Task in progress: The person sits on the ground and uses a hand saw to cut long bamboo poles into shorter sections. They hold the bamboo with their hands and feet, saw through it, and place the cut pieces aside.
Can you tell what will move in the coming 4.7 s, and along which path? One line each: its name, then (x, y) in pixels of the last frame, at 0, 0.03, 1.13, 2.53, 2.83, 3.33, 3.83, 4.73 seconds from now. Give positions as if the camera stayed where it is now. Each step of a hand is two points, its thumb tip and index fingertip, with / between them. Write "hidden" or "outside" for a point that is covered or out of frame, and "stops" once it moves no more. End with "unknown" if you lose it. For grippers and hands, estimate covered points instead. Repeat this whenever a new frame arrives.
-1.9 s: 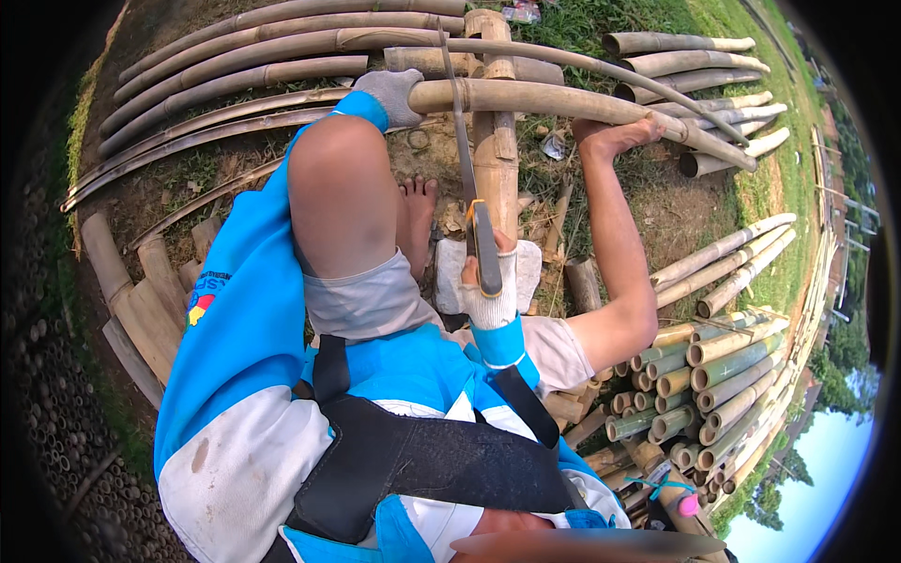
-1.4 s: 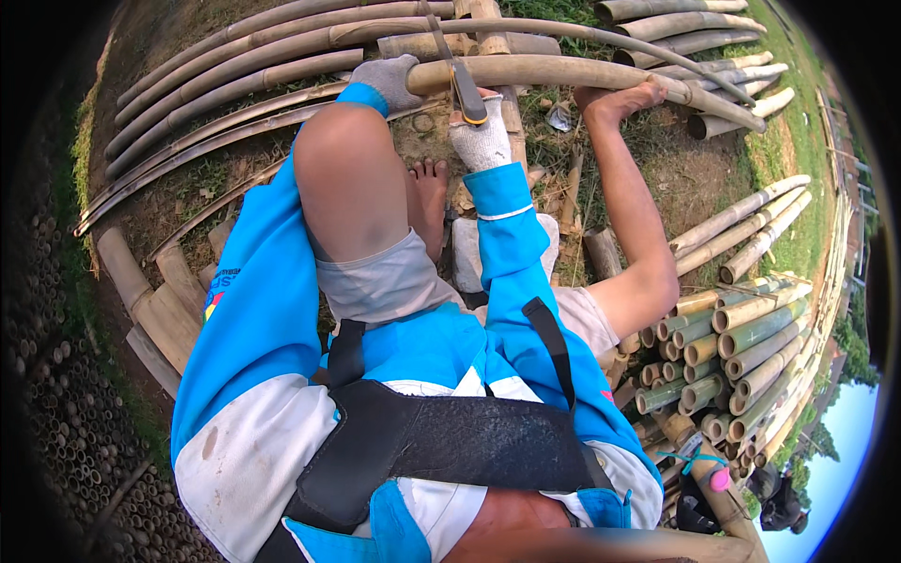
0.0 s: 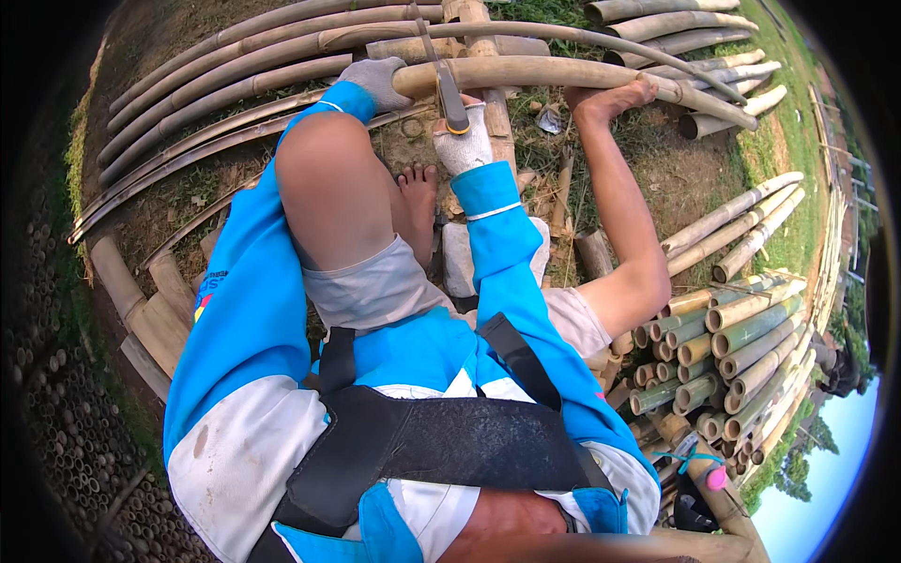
hand saw with yellow and black handle: (439, 77) (442, 80) (457, 152) (459, 157) (444, 93) (452, 114) (473, 179) (430, 114)
thick tan bamboo pole: (584, 73) (583, 74) (569, 68) (572, 70) (580, 70) (586, 73) (587, 71) (610, 76)
left hand: (408, 100)/(405, 73) (407, 99)/(405, 72) (410, 96)/(405, 72) (409, 101)/(404, 75) (408, 102)/(403, 75) (425, 96)/(415, 72) (422, 94)/(414, 72) (423, 69)/(402, 45)
right hand: (437, 121)/(452, 95) (443, 138)/(458, 111) (479, 238)/(493, 210) (473, 250)/(493, 223) (451, 162)/(465, 135) (455, 192)/(471, 161) (469, 277)/(484, 245) (429, 223)/(433, 193)

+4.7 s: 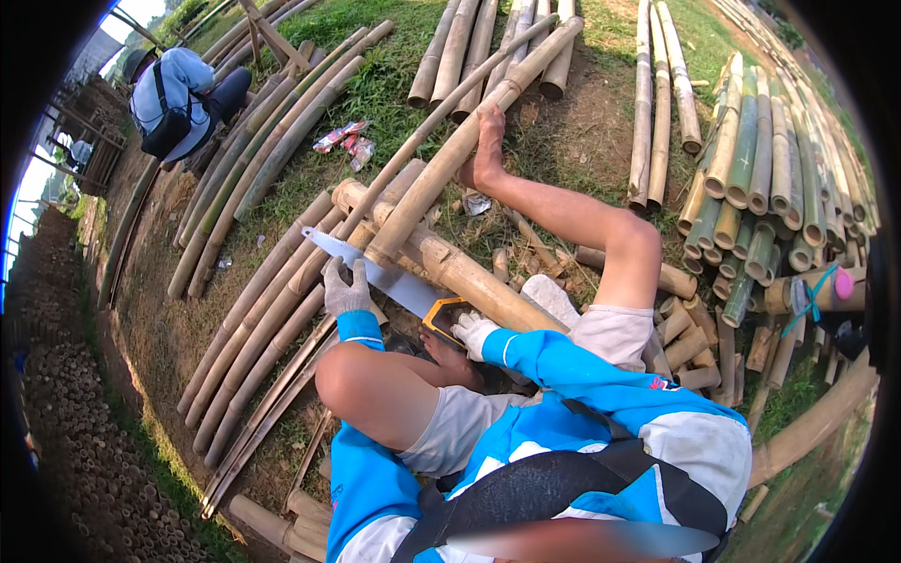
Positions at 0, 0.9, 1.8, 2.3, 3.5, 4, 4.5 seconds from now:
thick tan bamboo pole: (465, 141) (483, 160) (540, 169) (536, 207) (331, 298) (299, 276) (244, 273)
left hand: (365, 264)/(340, 259) (387, 325)/(363, 306) (463, 263)/(440, 219) (518, 259)/(503, 229) (336, 325)/(314, 299) (292, 310)/(273, 284) (230, 305)/(218, 283)
right hand: (471, 353)/(455, 331) (475, 307)/(471, 299) (479, 316)/(491, 284) (482, 313)/(495, 291) (444, 197)/(464, 165) (444, 185)/(463, 156) (443, 189)/(458, 159)

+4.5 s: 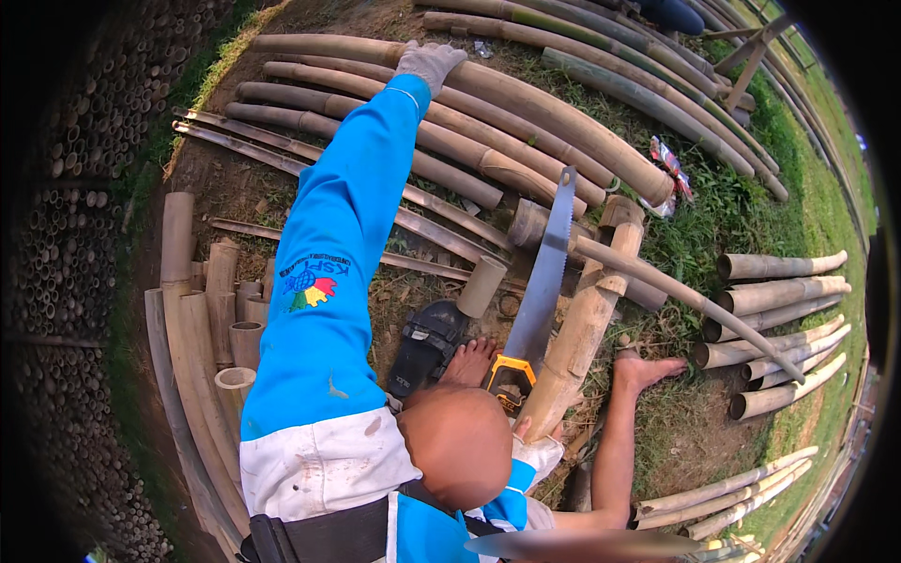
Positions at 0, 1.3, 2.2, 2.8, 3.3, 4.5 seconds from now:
thick tan bamboo pole: (486, 84) (483, 105) stops
long thin bamboo stick: (697, 300) (697, 300) (720, 352) (638, 67) hidden hidden
left hand: (437, 77)/(462, 53) (520, 292)/(522, 271) (575, 310)/(581, 294) (522, 302)/(525, 286) (517, 295)/(519, 280) (609, 332)/(621, 323)
right hand: (644, 331)/(675, 339) (529, 416)/(563, 420) (520, 398)/(554, 404) stops

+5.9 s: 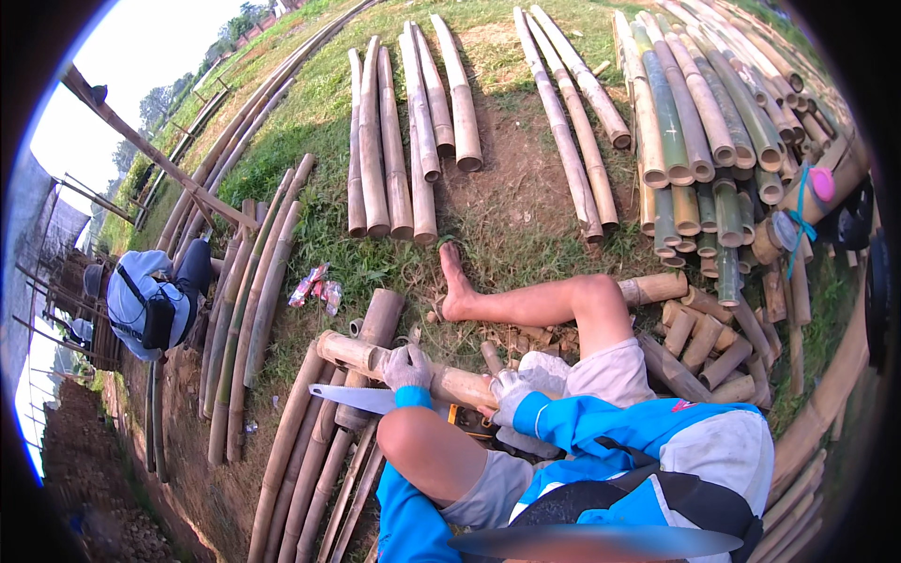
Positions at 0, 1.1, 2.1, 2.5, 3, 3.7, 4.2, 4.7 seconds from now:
pale weathered bamboo pole: (559, 124) (559, 124) (549, 115) (529, 120) (519, 135) (507, 136) stops
right hand: (481, 411)/(488, 376) (481, 410)/(486, 377) (573, 232)/(607, 219) (551, 241)/(582, 214) (532, 232)/(542, 238) (515, 231)/(527, 237) (510, 232)/(510, 238) (510, 233)/(514, 240)

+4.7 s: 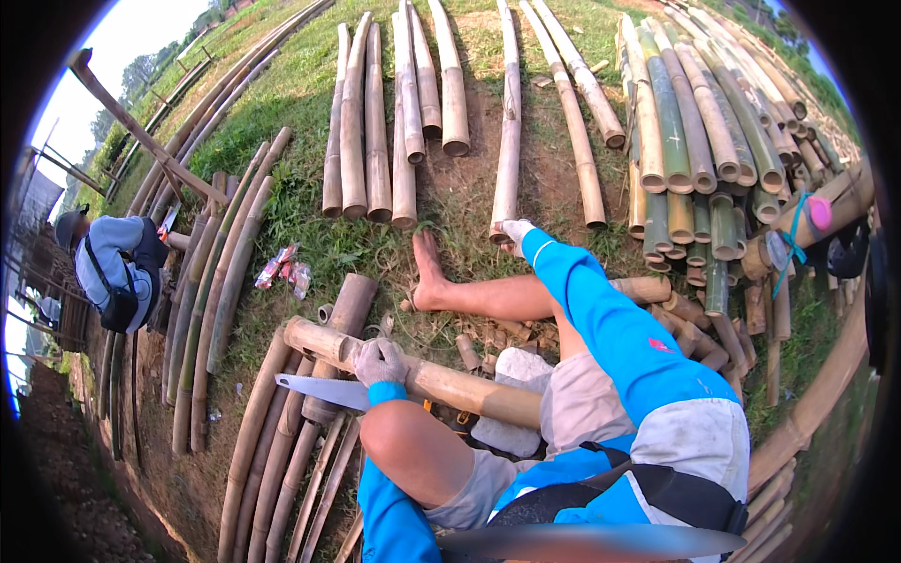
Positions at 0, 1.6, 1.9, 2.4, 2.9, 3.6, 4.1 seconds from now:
pale weathered bamboo pole: (511, 120) (503, 128) (504, 132) (504, 130) (504, 125) (502, 145) (503, 151)
right hand: (492, 223)/(496, 230) (498, 236)/(521, 226) (500, 246)/(517, 226) (503, 256)/(515, 231) (500, 258)/(515, 233) (500, 249)/(514, 230) (509, 228)/(513, 233)

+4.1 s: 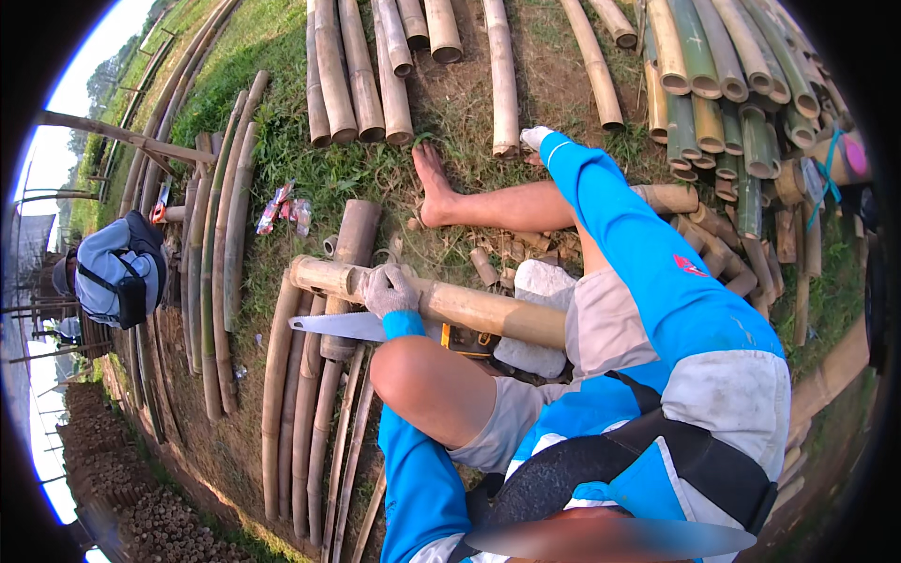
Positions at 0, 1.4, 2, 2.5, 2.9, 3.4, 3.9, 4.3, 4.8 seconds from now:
hand saw with yellow and black handle: (372, 327) (372, 327) (372, 327) (372, 327) (372, 327) (396, 358) (388, 337) (390, 340) (413, 422)
pale weathered bamboo pole: (501, 53) (476, 63) (479, 34) (455, 46) (391, 145) (396, 178) stops
left hand: (392, 266)/(397, 268) (392, 264)/(397, 267) (393, 266)/(398, 269) (394, 262)/(394, 264) (356, 313)/(375, 302) (370, 310)/(357, 310) (370, 335)/(365, 335) (399, 345)/(403, 343) (342, 355)/(343, 346)
right hand: (517, 132)/(522, 138) (488, 127)/(495, 134) (485, 140)/(491, 142) (456, 170)/(443, 177) (366, 320)/(363, 305) (455, 347)/(447, 329) (483, 352)/(469, 321) (491, 352)/(476, 325) (504, 400)/(496, 381)

